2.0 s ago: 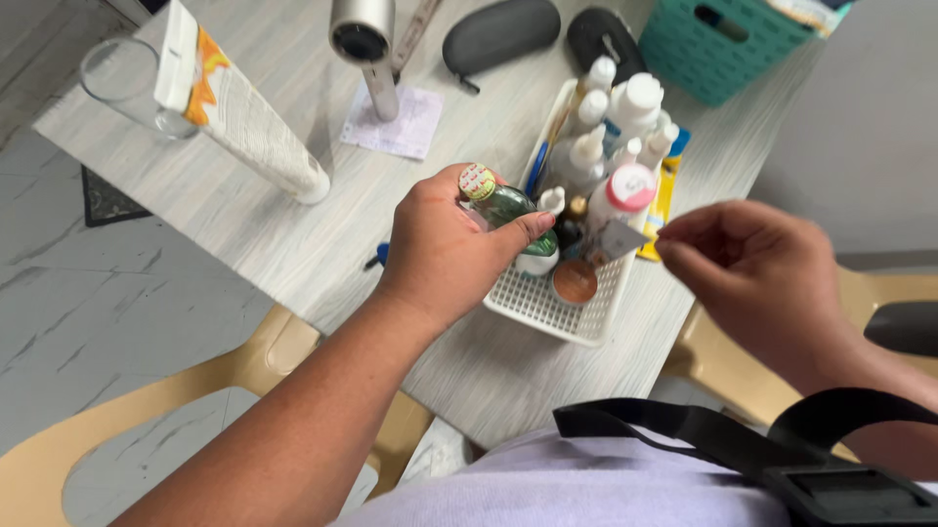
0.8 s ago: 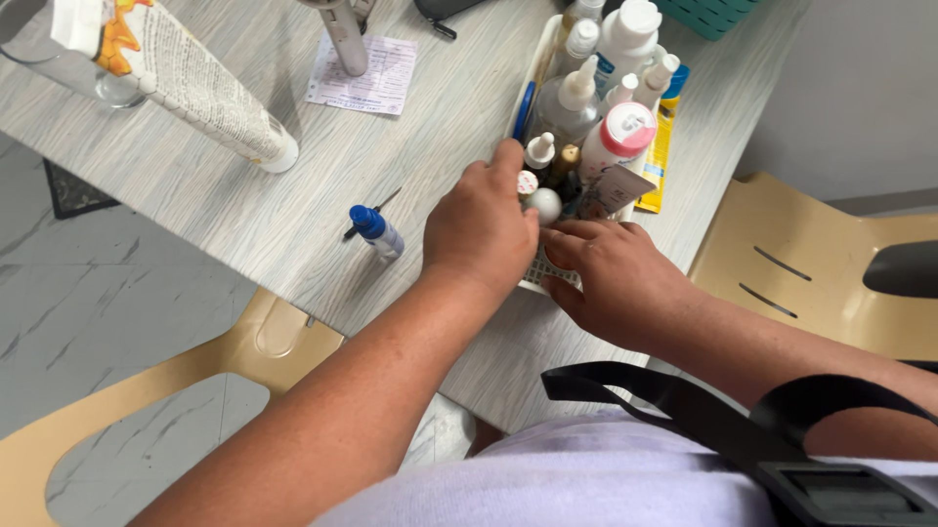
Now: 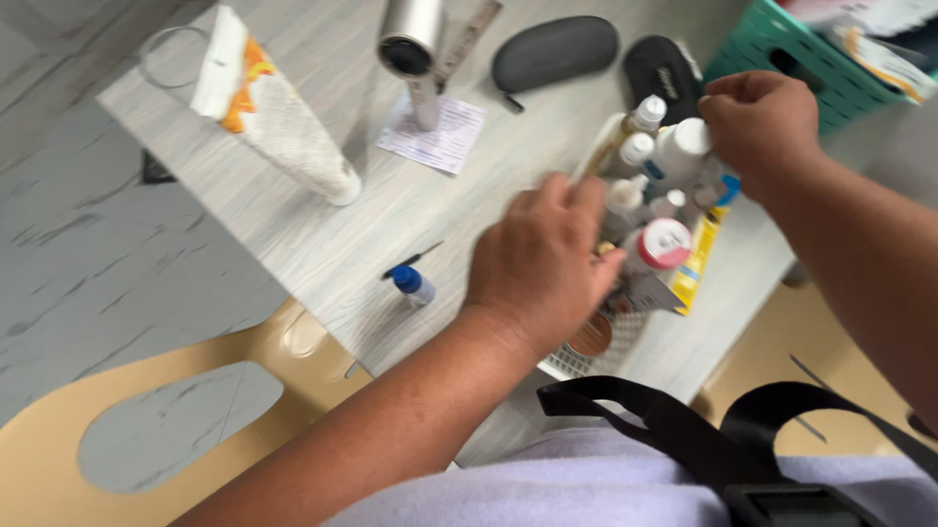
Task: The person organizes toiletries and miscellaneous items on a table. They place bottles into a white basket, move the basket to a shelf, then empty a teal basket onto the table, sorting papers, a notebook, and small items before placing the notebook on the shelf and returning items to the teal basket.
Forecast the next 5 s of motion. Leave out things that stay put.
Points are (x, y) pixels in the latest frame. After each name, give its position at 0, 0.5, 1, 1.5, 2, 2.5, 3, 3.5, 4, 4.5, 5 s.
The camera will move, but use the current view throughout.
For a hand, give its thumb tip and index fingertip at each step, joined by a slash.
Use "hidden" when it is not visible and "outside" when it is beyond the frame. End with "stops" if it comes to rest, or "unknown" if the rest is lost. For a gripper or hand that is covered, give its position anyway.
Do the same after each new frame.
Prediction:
black zip glasses case with logo: (663, 73) (688, 76) (731, 37) hidden hidden hidden hidden (518, 292) (473, 240) stops
photo card: hidden (716, 60) outside (724, 50) (680, 168) (761, 149) hidden hidden hidden hidden (450, 157)
left hand: (616, 257)/(592, 202) (611, 231)/(598, 224) (597, 221)/(574, 227) (578, 214)/(554, 203) (620, 307)/(589, 227) (686, 274)/(660, 226) (654, 187)/(665, 195) (533, 181)/(481, 134) (488, 183)/(455, 181) (453, 185)/(447, 189) (443, 175)/(420, 150)
right hand: (710, 101)/(711, 97) (679, 100)/(706, 91) (714, 68)/(751, 18) (698, 182)/(717, 113) (658, 331)/(680, 242) (752, 252)/(758, 212) (678, 236)/(689, 157) (682, 280)/(693, 252) (608, 315)/(621, 284) (600, 316)/(607, 290) (580, 331)/(615, 268)

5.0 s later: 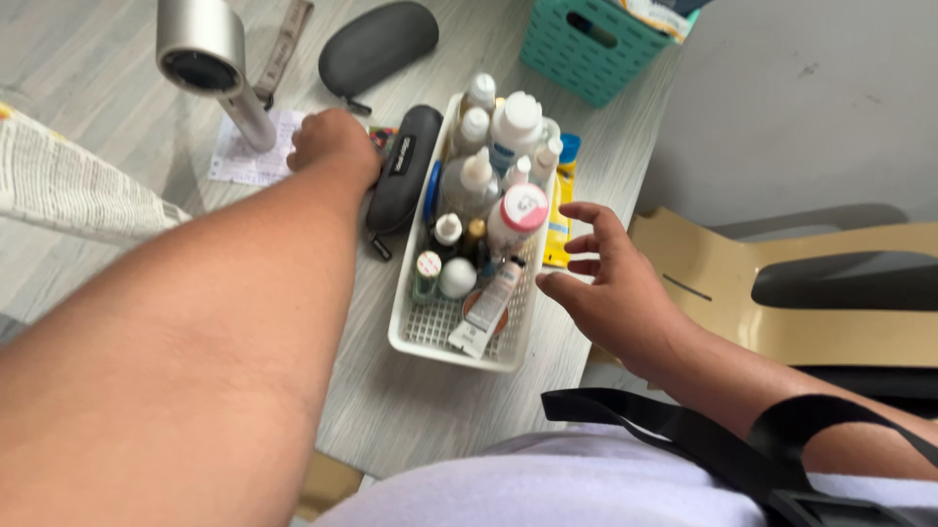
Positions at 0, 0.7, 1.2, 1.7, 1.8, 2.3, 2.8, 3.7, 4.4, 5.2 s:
photo card: (380, 138) (409, 137) (436, 114) (469, 85) (484, 106) (515, 100) stops
pink hair clip: (358, 173) (358, 173) (358, 173) (358, 173) (358, 173) (358, 173) (358, 173) (488, 259) (487, 274) (491, 281)
blue-capped spray bottle: (364, 272) (364, 272) (364, 272) (364, 272) (364, 272) (364, 272) (364, 272) (364, 272) (377, 224) (473, 248)
left hand: (375, 157)/(346, 135) (382, 139)/(371, 132) (399, 106)/(369, 96) (484, 103)/(471, 93) (502, 118)/(477, 106) (413, 71)/(405, 57) (414, 125)/(406, 120) (489, 261)/(487, 255) (413, 226)/(388, 194) (497, 267)/(487, 217)
right hand: (543, 282)/(565, 214) (561, 247)/(589, 203) (570, 232)/(582, 204) (576, 218)/(585, 195) (573, 213)/(582, 193) (591, 213)/(591, 203) (553, 236)/(559, 235) (543, 272)/(534, 217) (510, 287)/(500, 260) (523, 290)/(509, 283)

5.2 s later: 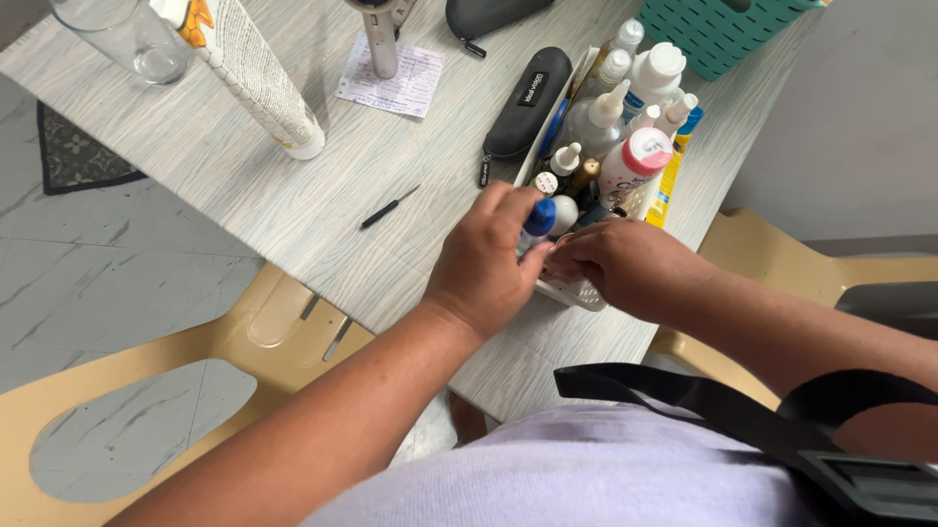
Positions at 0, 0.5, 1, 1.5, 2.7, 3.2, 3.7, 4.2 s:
small green glass bottle: (542, 187) (542, 187) (542, 187) (542, 187) (542, 187) (542, 187) (575, 204) (426, 480)
white plastic basket: (596, 176) (596, 176) (596, 176) (596, 176) (596, 176) (674, 153) (687, 190) (591, 478)
pink hair clip: (550, 260) (551, 265) (551, 265) (551, 265) (551, 265) (551, 265) (539, 269) (429, 490)
blue-capped spray bottle: (535, 225) (529, 241) (529, 241) (529, 241) (529, 241) (529, 241) (514, 228) (394, 492)
small black screwdriver: (388, 208) (401, 199) (459, 158) (519, 194) hidden hidden hidden hidden
small cream tube: (586, 258) (586, 258) (586, 258) (586, 258) (586, 258) (586, 258) (580, 274) (492, 465)
left hand: (549, 247)/(539, 197) (391, 211)/(394, 178) (431, 189)/(432, 172) (511, 200)/(504, 202) (408, 282)/(396, 292) (537, 269)/(540, 275) (498, 270)/(479, 254) (389, 461)/(351, 430)
right hand: (571, 272)/(555, 266) (562, 283)/(547, 251) (575, 269)/(570, 241) (571, 264)/(564, 240) (656, 161)/(665, 158) (661, 5)/(662, 35) (665, 33)/(654, 69) (596, 150)/(573, 153)

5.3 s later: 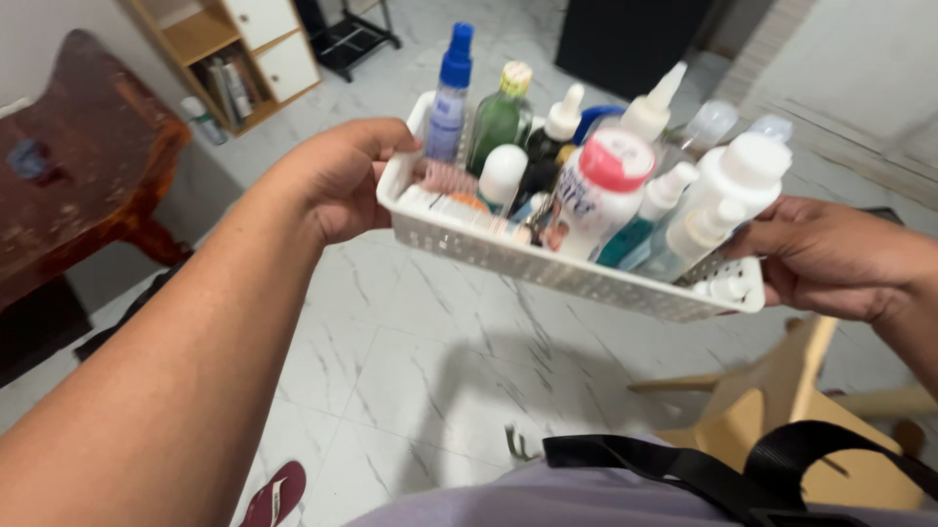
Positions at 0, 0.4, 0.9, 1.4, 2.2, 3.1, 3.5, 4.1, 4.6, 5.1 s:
small green glass bottle: (500, 124) (487, 133) (602, 157) (530, 79) outside outside outside outside hidden hidden
white plastic basket: (572, 227) (573, 215) (685, 248) (596, 166) (313, 10) outside outside outside outside outside
pink hair clip: (444, 177) (441, 194) (553, 212) (483, 128) (243, 38) outside outside hidden hidden hidden
blue-capped spray bottle: (450, 100) (432, 120) (547, 144) (488, 67) outside outside outside hidden hidden hidden
small cream tube: (466, 218) (465, 231) (577, 251) (491, 154) (252, 56) hidden hidden hidden hidden hidden
left hand: (413, 147)/(436, 160) (406, 172)/(410, 183) (528, 193)/(566, 214) (466, 113)/(514, 137) (205, 0)/(250, 25) outside outside outside outside/(156, 23) outside/(81, 2)
right hand: (728, 236)/(707, 233) (729, 217)/(707, 205) (852, 247)/(830, 240) (762, 217)/(749, 189) (423, 23)/(403, 12) (296, 13)/outside (302, 34)/(299, 22) (239, 26)/(243, 23) outside/(213, 8) outside

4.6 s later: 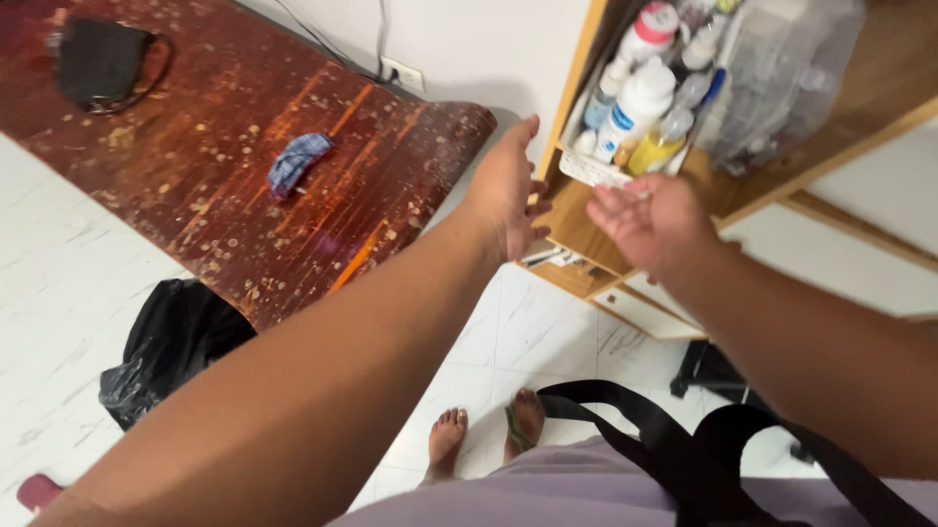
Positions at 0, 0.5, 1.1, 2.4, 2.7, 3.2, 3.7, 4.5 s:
left hand: (533, 120)/(529, 158) (262, 237)/(285, 262) unknown
right hand: (629, 189)/(618, 186) (354, 224)/(360, 208) unknown

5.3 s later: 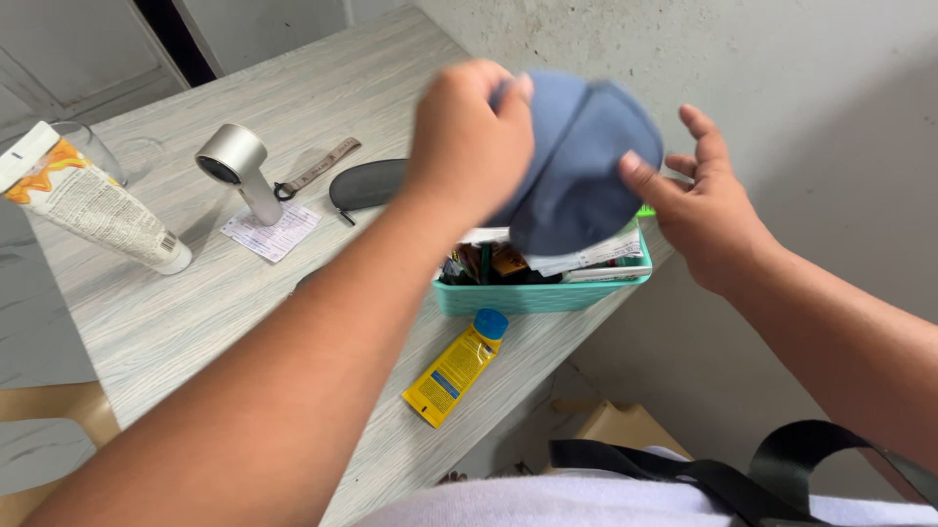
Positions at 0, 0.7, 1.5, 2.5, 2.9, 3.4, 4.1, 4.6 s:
dark blue cap: (575, 161) (492, 129) (491, 113) (491, 113) (491, 113) (491, 113) hidden hidden
green comb: (645, 212) (645, 212) (559, 211) (358, 172) (374, 223) (422, 374) stops
bunch of folded paper bills: (586, 256) (586, 256) (586, 256) (580, 221) (593, 212) (637, 111) (583, 122) (585, 122)
left hand: (522, 83)/(511, 108) (435, 130)/(446, 123) (493, 246)/(500, 231) (350, 234)/(338, 209) (438, 199)/(430, 153) (583, 193)/(585, 180) (526, 157)/(543, 141) (481, 102)/(480, 84)
right hand: (628, 167)/(683, 114) (567, 242)/(580, 197) (627, 233)/(610, 213) (626, 249)/(594, 212) (624, 169)/(630, 151) (690, 99)/(676, 103) (651, 134)/(622, 108) (652, 142)/(622, 114)

